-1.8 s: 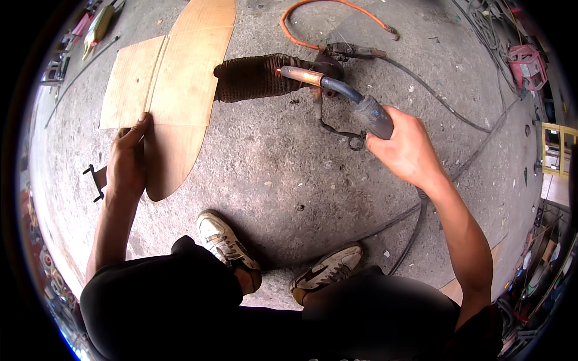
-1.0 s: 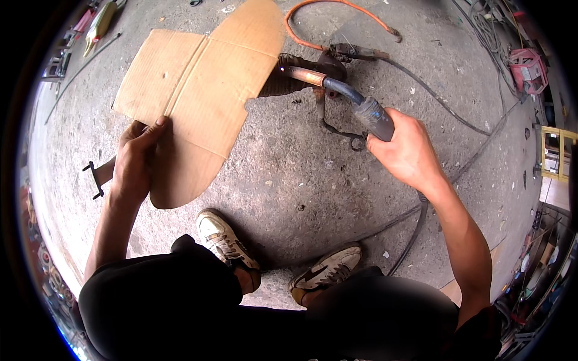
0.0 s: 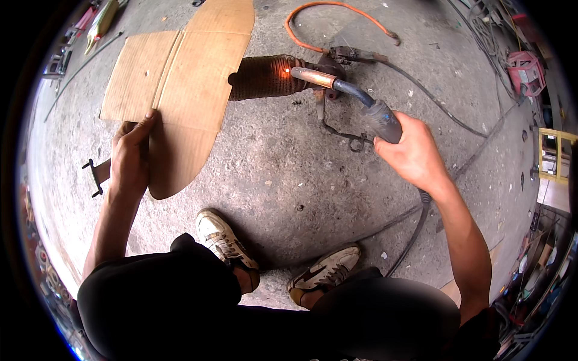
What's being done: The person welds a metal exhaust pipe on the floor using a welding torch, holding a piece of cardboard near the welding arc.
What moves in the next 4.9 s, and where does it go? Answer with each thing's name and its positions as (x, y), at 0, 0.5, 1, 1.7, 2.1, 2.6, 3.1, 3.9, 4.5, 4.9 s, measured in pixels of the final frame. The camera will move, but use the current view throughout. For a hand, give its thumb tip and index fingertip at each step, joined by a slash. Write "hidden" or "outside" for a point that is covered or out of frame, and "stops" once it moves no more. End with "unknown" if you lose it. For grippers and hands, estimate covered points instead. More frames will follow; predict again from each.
brown cardboard piece: (183, 90) (187, 90) (209, 99) (185, 91) (196, 94) (208, 96) (185, 89) (208, 98) (192, 91) (214, 102)
left hand: (148, 112)/(153, 117) (151, 113)/(155, 117) (168, 117)/(170, 114) (150, 114)/(155, 117) (159, 116)/(162, 115) (165, 115)/(169, 111) (148, 112)/(153, 115) (166, 116)/(171, 112) (153, 113)/(158, 113) (171, 117)/(175, 114)

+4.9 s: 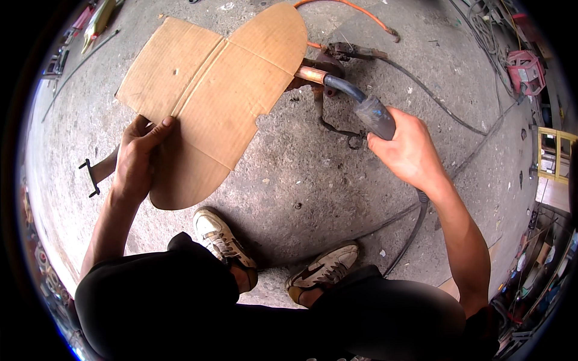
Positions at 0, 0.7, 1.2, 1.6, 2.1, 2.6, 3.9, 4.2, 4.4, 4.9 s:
brown cardboard piece: (210, 99) (183, 89) (204, 97) (189, 89) (171, 86) (163, 90) (207, 97) (186, 89) stops
left hand: (166, 115)/(170, 112) (146, 115)/(151, 115) (163, 117)/(166, 113) (148, 111)/(154, 111) (141, 109)/(145, 119) (137, 113)/(147, 114) (164, 117)/(167, 114) (148, 112)/(152, 111) stops

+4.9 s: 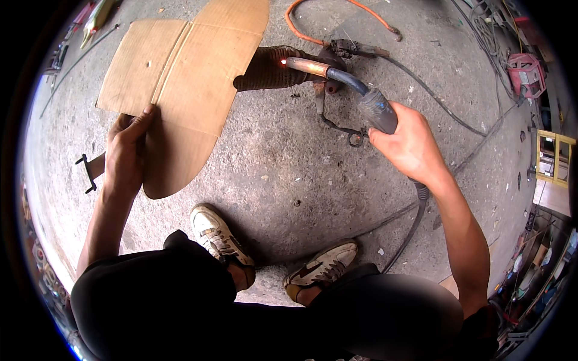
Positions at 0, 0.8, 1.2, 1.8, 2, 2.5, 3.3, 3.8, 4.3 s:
brown cardboard piece: (186, 85) (163, 84) (181, 82) (181, 81) (172, 82) (194, 88) (183, 84) (201, 90) (186, 85)
left hand: (147, 105)/(152, 106) (134, 108)/(142, 114) (143, 106)/(148, 107) (142, 105)/(147, 103) (138, 106)/(144, 112) (152, 110)/(157, 112) (145, 107)/(150, 108) (158, 113)/(162, 110) (145, 108)/(152, 105)

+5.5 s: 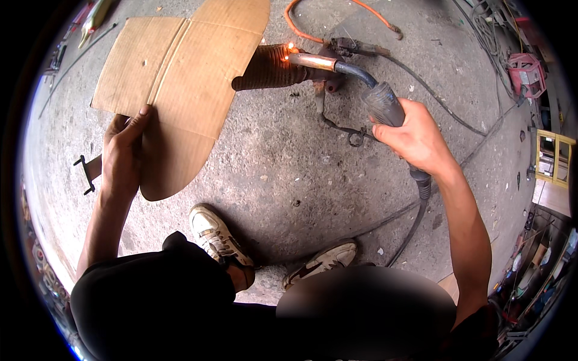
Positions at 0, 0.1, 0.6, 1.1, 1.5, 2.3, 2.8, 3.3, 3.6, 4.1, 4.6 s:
brown cardboard piece: (182, 84) (182, 84) (198, 92) (188, 88) (187, 87) (204, 92) (197, 87) (187, 86) (205, 91) (189, 86) (199, 91)
left hand: (142, 107)/(148, 105) (141, 107)/(147, 105) (155, 110)/(158, 109) (146, 113)/(153, 105) (146, 111)/(151, 108) (162, 115)/(165, 112) (154, 109)/(159, 105) (147, 110)/(150, 110) (162, 111)/(165, 108) (149, 109)/(153, 110) (156, 112)/(159, 111)
right hand: (380, 131)/(389, 128) (377, 130)/(382, 125) (378, 131)/(388, 130) (380, 129)/(388, 127) (378, 131)/(388, 130) (376, 130)/(388, 130) (379, 130)/(389, 129) (377, 130)/(387, 130) (377, 130)/(387, 129) (379, 129)/(388, 129) (373, 128)/(377, 124)

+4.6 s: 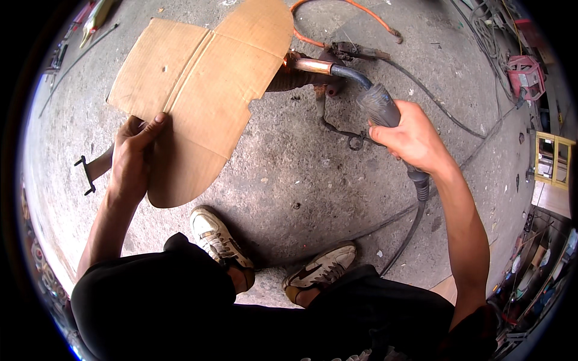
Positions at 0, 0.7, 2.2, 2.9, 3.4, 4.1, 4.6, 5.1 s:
brown cardboard piece: (201, 94) (190, 89) (178, 85) (156, 74) (137, 82) (102, 125) (104, 144) (120, 115)
welding torch with copper nozzle: (369, 89) (372, 89) (373, 89) (380, 96) (379, 106) (372, 112) (378, 97) (379, 103)
left hand: (159, 114)/(161, 113) (149, 110)/(154, 110) (140, 109)/(147, 112) (126, 97)/(132, 101) (111, 121)/(120, 115) (89, 179)/(94, 172) (90, 189)/(103, 183) (102, 154)/(117, 150)
right hand: (373, 132)/(377, 127) (374, 132)/(377, 125) (378, 132)/(388, 132) (377, 132)/(381, 131) (371, 131)/(375, 129) (367, 136)/(371, 132) (367, 127)/(373, 128) (376, 137)/(383, 136)

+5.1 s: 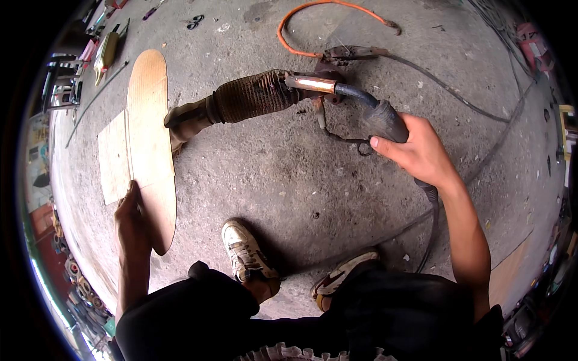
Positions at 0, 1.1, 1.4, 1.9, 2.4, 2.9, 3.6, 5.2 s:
brown cardboard piece: (142, 151) (168, 130) (210, 130) (186, 122) (203, 127) (213, 121) (209, 122) (214, 126)
welding torch with copper nozzle: (376, 106) (364, 107) (363, 107) (367, 103) (364, 106) (368, 105) (362, 105) (362, 104)
left hand: (130, 185)/(144, 180) (146, 168)/(156, 163) (169, 164)/(175, 151) (154, 161)/(159, 159) (169, 158)/(173, 156) (176, 154)/(180, 144) (176, 152)/(179, 151) (180, 153)/(182, 151)
right hand: (376, 143)/(386, 140) (364, 143)/(378, 142) stops

